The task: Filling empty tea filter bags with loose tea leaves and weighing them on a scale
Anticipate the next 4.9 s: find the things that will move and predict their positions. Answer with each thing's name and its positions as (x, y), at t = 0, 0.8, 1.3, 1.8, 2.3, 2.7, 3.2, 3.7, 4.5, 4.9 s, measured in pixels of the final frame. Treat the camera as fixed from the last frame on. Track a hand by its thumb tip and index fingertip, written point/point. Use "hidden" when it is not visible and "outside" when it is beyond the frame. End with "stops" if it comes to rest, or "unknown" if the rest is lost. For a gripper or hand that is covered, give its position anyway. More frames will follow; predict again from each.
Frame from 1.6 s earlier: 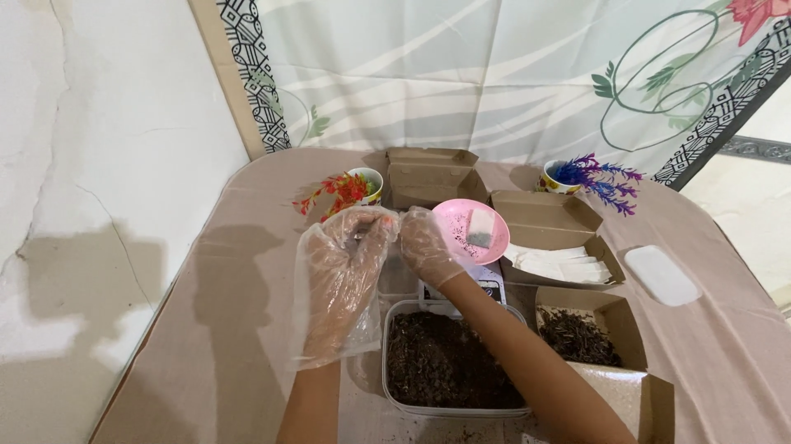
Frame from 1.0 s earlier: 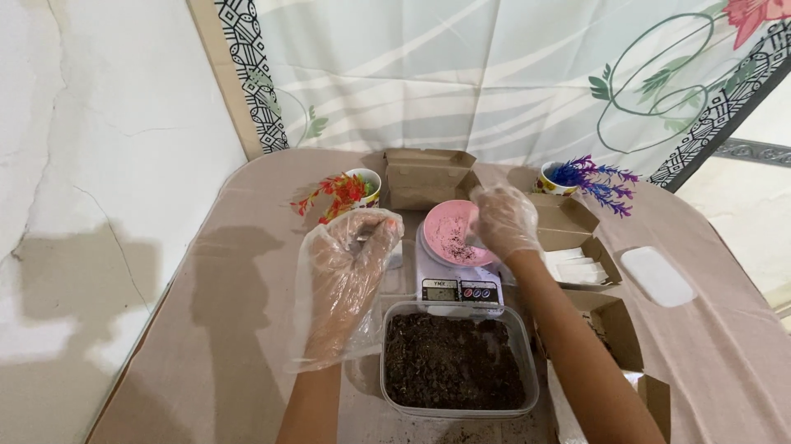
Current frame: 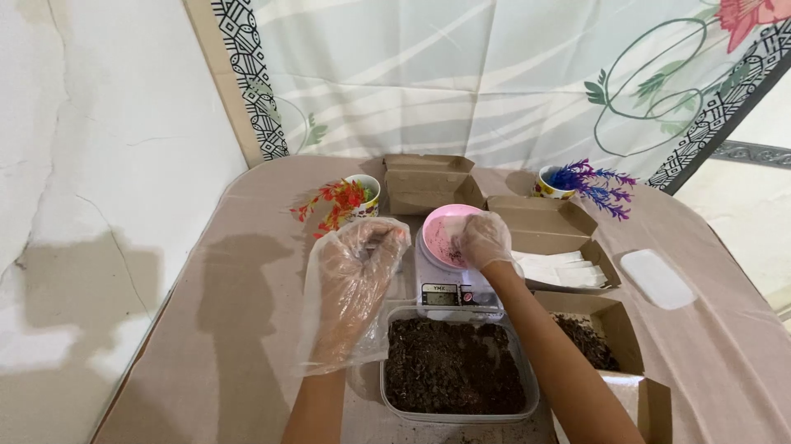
filled tea bag: (455, 232) (523, 284) (604, 290) hidden (659, 300) (682, 308) hidden hidden (602, 300) (585, 298)
left hand: (410, 223)/(409, 236) (465, 284)/(453, 259) (479, 275)/(473, 275) (489, 257)/(482, 261) (492, 260)/(488, 260) (481, 262)/(484, 255) (484, 268)/(475, 252) (477, 260)/(470, 257) (494, 266)/(481, 269) (469, 270)/(460, 271)
right hand: (457, 240)/(470, 234) (443, 252)/(461, 248) (468, 266)/(472, 259) (476, 265)/(479, 256) (480, 262)/(477, 254) (483, 263)/(481, 266) (485, 262)/(477, 258) (488, 269)/(486, 257) (479, 268)/(476, 271) (450, 276)/(459, 272)

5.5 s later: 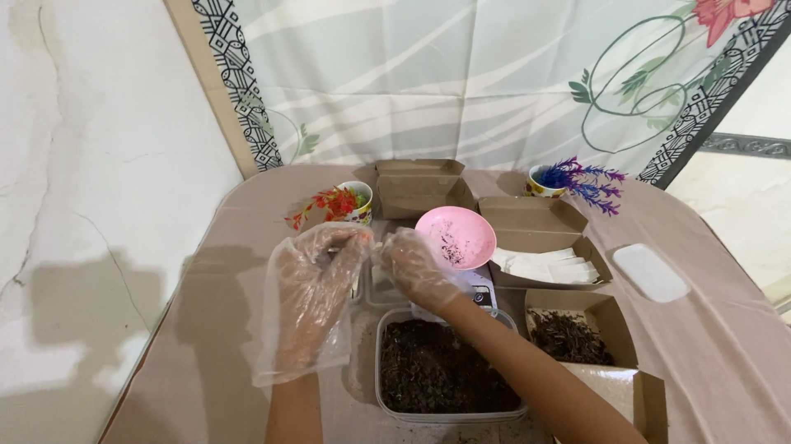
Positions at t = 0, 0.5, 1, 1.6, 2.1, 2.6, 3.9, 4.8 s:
filled tea bag: (381, 259) (392, 272) (392, 272) (392, 272) hidden hidden hidden hidden
empty white tea filter bag: hidden hidden (510, 267) (523, 258) (536, 239) (476, 309) (461, 282) (469, 266)
left hand: (380, 235)/(375, 242) (376, 230)/(376, 232) (394, 242)/(396, 238) (409, 247)/(408, 246) (472, 279)/(458, 252) (478, 287)/(479, 290) (452, 260)/(444, 266) (417, 254)/(442, 251)
right hand: (386, 254)/(393, 251) (404, 237)/(401, 249) (522, 281)/(527, 267) (542, 246)/(537, 244) (543, 208)/(555, 215) (475, 289)/(478, 266) (484, 270)/(469, 251) (483, 283)/(482, 278)

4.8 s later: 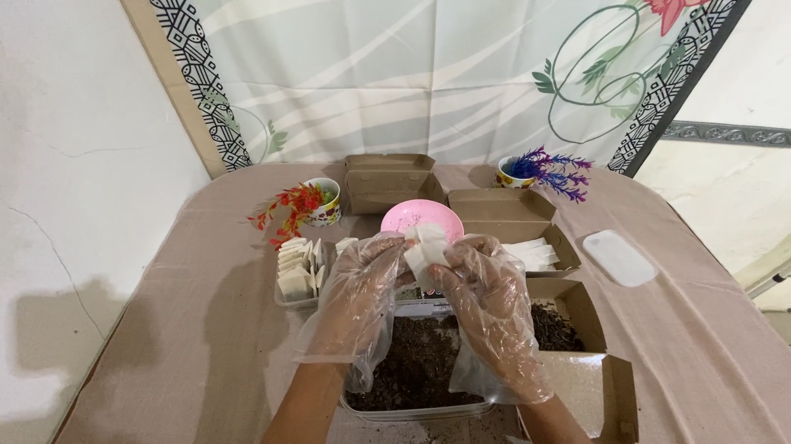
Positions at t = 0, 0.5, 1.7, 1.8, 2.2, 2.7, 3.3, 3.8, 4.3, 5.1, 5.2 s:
empty white tea filter bag: (426, 253) (438, 245) (445, 276) (446, 277) (450, 283) (447, 269) (450, 280) (451, 281) (448, 276) stops
left hand: (376, 245)/(402, 240) (421, 256)/(434, 274) (453, 279)/(449, 287) (454, 280)/(448, 293) (443, 287)/(438, 271) (444, 281)/(449, 262) (439, 281)/(444, 268) (452, 281)/(447, 267) (449, 277)/(445, 269) (445, 263)/(444, 270) (445, 266)/(445, 268)
right hand: (435, 266)/(436, 263) (448, 265)/(450, 258) (459, 276)/(454, 262) (459, 276)/(456, 263) (459, 263)/(464, 256) (454, 277)/(451, 268) (453, 287)/(456, 275) (446, 285)/(451, 267) (448, 283)/(449, 271) (454, 285)/(458, 263) (454, 283)/(457, 264)

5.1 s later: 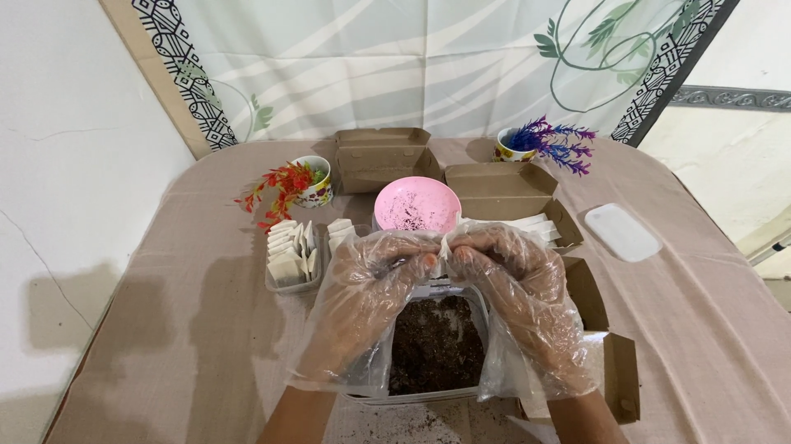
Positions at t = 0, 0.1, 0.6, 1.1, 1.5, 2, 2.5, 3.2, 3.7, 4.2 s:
empty white tea filter bag: (444, 254) (443, 254) (445, 251) (443, 250) (434, 255) (434, 299) (418, 296) (431, 263) (442, 251) (449, 251)
left hand: (442, 243)/(440, 249) (442, 246)/(441, 248) (437, 256)/(442, 251) (442, 263)/(441, 250) (430, 257)/(436, 254) (418, 269)/(423, 291) (440, 254)/(440, 253) (433, 258)/(435, 255) (421, 262)/(431, 258) (419, 259)/(430, 248)
right hand: (452, 265)/(456, 242) (451, 263)/(454, 243) (459, 256)/(454, 248) (453, 255)/(447, 253) (450, 257)/(450, 242) (443, 272)/(425, 266) (443, 268)/(444, 255) (451, 259)/(456, 233) (444, 269)/(441, 257) (436, 274)/(432, 260)

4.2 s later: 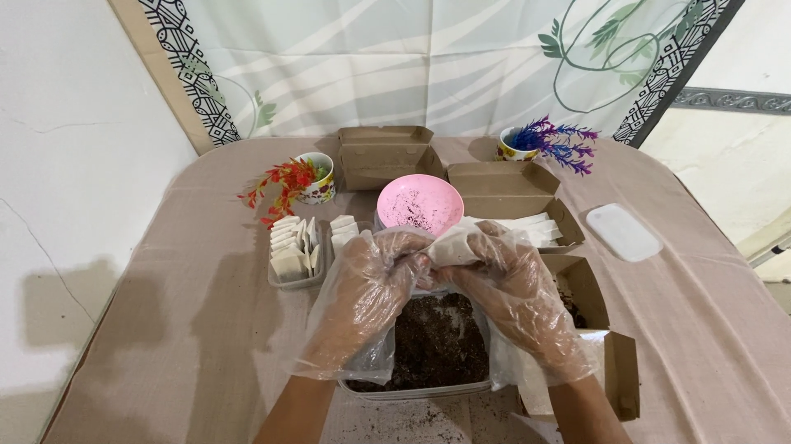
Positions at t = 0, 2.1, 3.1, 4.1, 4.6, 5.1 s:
empty white tea filter bag: (452, 247) (415, 213) (419, 210) (422, 226) stops
left hand: (422, 254)/(434, 244) (379, 229)/(391, 219) (387, 223)/(402, 225) (385, 231)/(394, 230) stops
right hand: (440, 269)/(436, 256) (448, 328)/(406, 306) (424, 362)/(398, 311) (434, 320)/(433, 313) (431, 330)/(422, 313) (441, 322)/(444, 324)

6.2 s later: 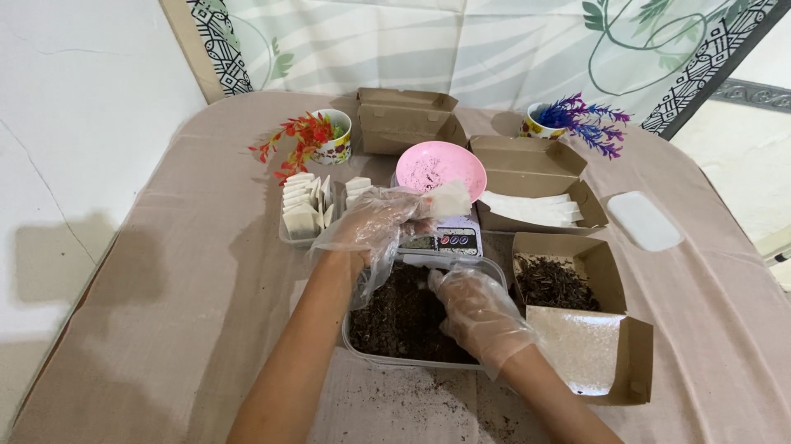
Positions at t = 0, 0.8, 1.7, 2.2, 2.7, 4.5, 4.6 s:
empty white tea filter bag: (447, 200) (450, 196) (450, 225) (454, 253) (449, 258) (438, 231) (439, 233)
left hand: (410, 203)/(419, 200) (422, 202)/(424, 200) (413, 221)/(425, 220) (414, 245)/(433, 250) (414, 252)/(432, 260) (396, 230)/(416, 233) (394, 224)/(420, 228)
right hand: (440, 300)/(441, 291) (444, 301)/(442, 297) (480, 252)/(478, 246) (478, 247)/(477, 238) (470, 252)/(467, 242) (465, 285)/(469, 286) (439, 289)/(436, 300)

